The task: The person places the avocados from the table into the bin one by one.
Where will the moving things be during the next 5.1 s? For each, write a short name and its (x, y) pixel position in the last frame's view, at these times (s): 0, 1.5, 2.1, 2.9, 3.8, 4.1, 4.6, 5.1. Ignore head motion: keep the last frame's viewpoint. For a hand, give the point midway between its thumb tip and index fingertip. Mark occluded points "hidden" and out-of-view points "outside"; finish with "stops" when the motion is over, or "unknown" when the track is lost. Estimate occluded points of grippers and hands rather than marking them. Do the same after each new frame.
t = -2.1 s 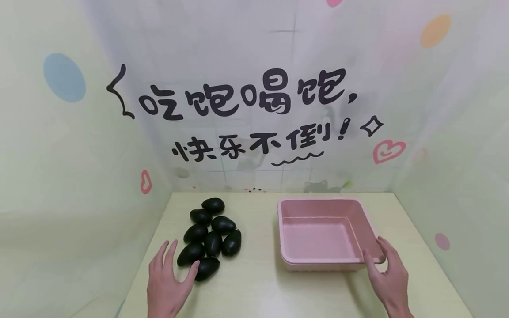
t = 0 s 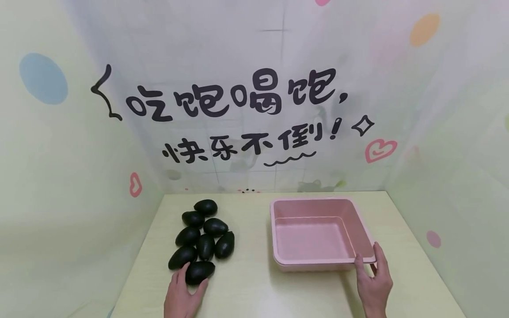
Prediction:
dark green avocado: (200, 272) (204, 271) (205, 265) (213, 256) (227, 249) (230, 249) (232, 248) (236, 248)
left hand: (191, 270) (195, 269) (196, 263) (206, 254) (220, 247) (222, 247) (225, 248) (229, 246)

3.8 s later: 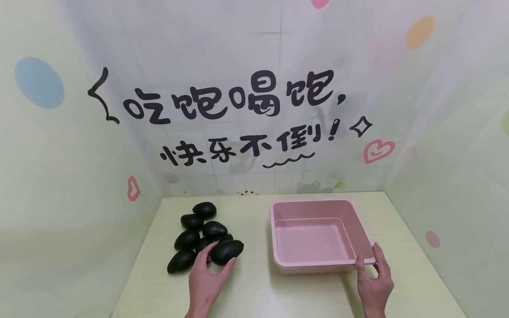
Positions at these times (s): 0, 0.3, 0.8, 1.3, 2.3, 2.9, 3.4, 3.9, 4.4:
dark green avocado: (227, 252) (230, 252) (232, 251) (236, 251) (244, 250) (254, 247) (260, 246) (268, 244) (278, 243)
left hand: (219, 250) (221, 250) (224, 250) (229, 249) (236, 248) (246, 245) (251, 244) (260, 242) (270, 242)

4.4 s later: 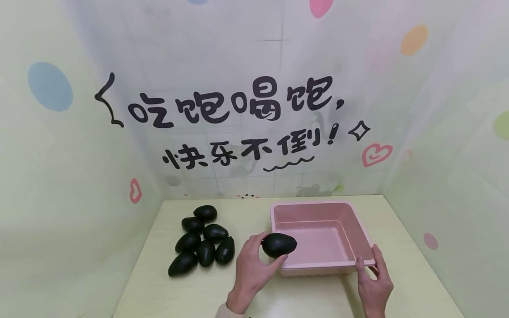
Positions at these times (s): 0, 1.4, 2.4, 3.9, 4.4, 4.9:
dark green avocado: (279, 245) (300, 246) (295, 235) stops
left hand: (271, 244) (293, 245) (287, 245) (275, 247) (270, 246) (266, 247)

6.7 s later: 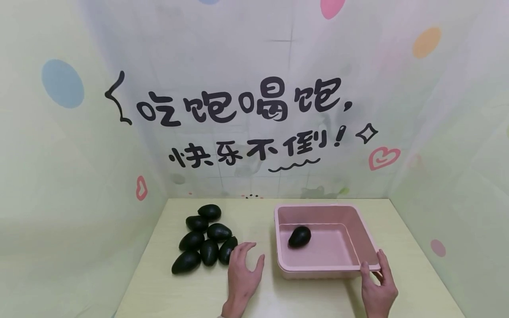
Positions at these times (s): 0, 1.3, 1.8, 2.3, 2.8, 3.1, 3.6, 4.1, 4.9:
left hand: (253, 250) (238, 248) (235, 248) (229, 250) (225, 249) stops

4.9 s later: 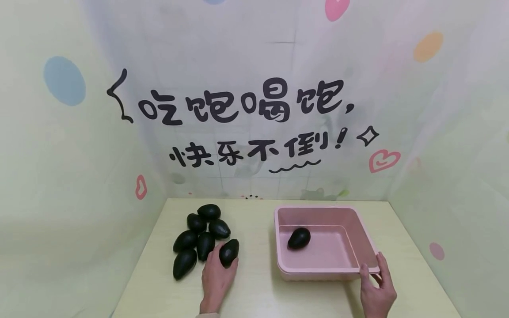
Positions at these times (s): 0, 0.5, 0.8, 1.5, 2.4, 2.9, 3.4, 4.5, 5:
dark green avocado: (229, 253) (230, 249) (231, 247) (235, 246) (245, 244) (251, 246) (251, 245) (257, 237) (260, 236)
left hand: (223, 249) (225, 246) (226, 245) (230, 243) (241, 244) (247, 244) (247, 244) (253, 236) (255, 235)
right hand: (365, 260) (364, 260) (364, 259) (361, 260) (356, 270) stops

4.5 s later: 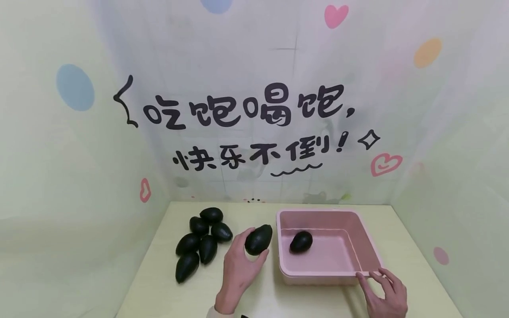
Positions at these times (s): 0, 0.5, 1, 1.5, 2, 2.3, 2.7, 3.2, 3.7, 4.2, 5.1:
dark green avocado: (258, 239) (260, 238) (265, 235) (274, 238) (280, 239) (283, 236) (288, 236) (295, 240) (295, 255) stops
left hand: (254, 239) (257, 237) (261, 235) (270, 237) (276, 238) (279, 235) (284, 235) (290, 239) (290, 238) (283, 238) (267, 240)

